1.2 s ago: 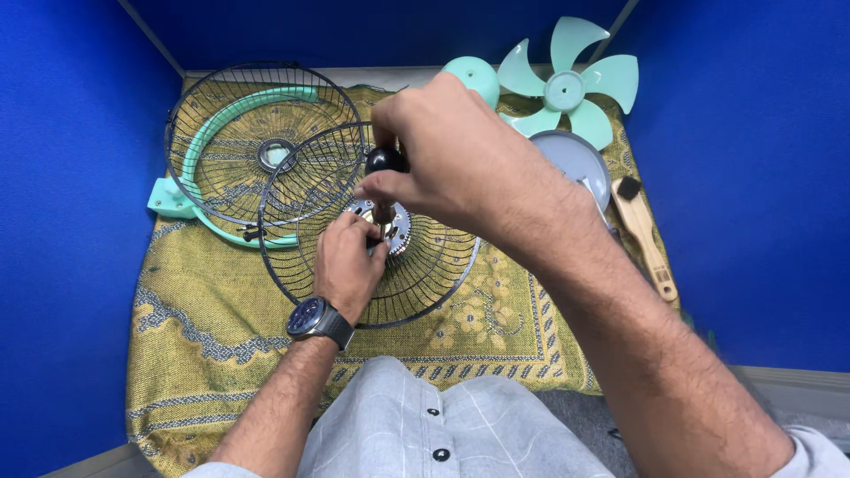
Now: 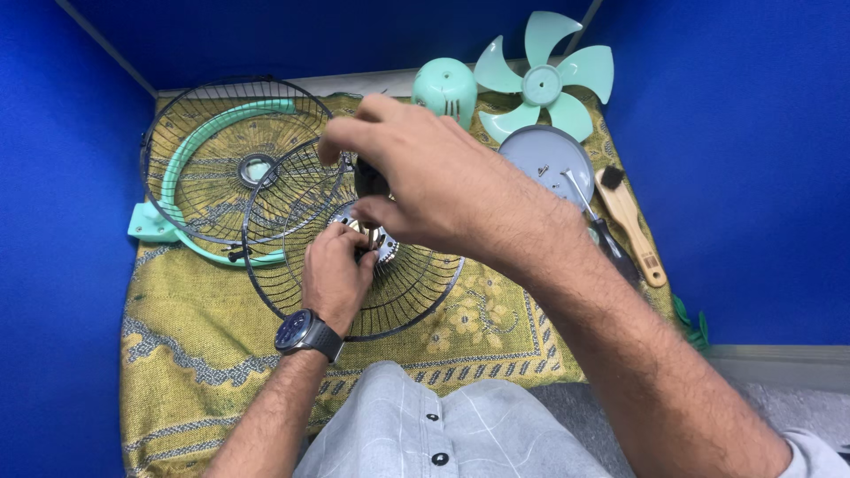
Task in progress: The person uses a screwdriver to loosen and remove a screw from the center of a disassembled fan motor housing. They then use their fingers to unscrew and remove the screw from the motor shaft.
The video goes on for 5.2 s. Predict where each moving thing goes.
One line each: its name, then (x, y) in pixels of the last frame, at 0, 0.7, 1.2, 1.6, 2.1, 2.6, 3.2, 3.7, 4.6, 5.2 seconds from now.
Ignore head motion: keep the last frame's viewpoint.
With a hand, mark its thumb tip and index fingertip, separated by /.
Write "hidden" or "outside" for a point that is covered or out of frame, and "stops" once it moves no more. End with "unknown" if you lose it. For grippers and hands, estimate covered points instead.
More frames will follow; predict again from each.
right hand: (351, 212)/(347, 165) (375, 183)/(401, 162) (358, 185)/(372, 144) (348, 174)/(397, 156) (360, 179)/(410, 162) (350, 182)/(372, 137) (358, 179)/(362, 155) (356, 187)/(383, 154) (339, 191)/(338, 148) (355, 187)/(376, 160)

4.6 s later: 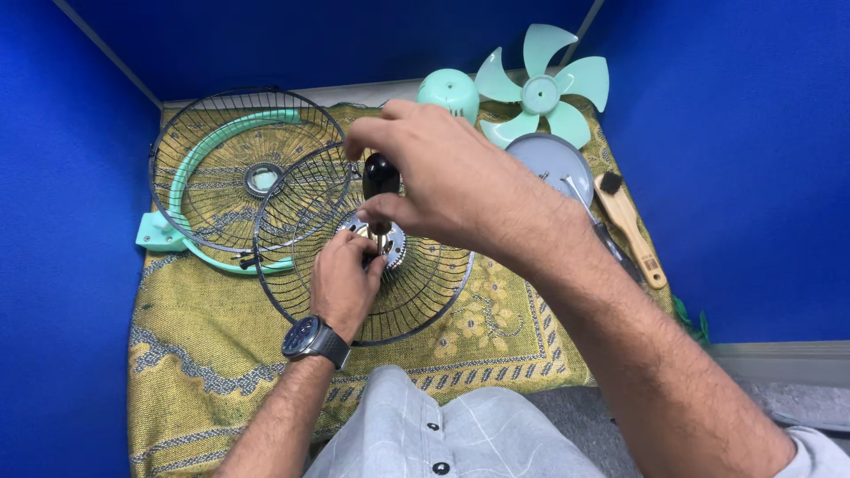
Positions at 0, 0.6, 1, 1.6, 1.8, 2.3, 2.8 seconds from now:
right hand: (361, 201)/(360, 159) (374, 196)/(394, 170) (365, 199)/(396, 159) (370, 198)/(369, 168) (361, 208)/(363, 157) (368, 202)/(389, 170) (361, 209)/(366, 160)

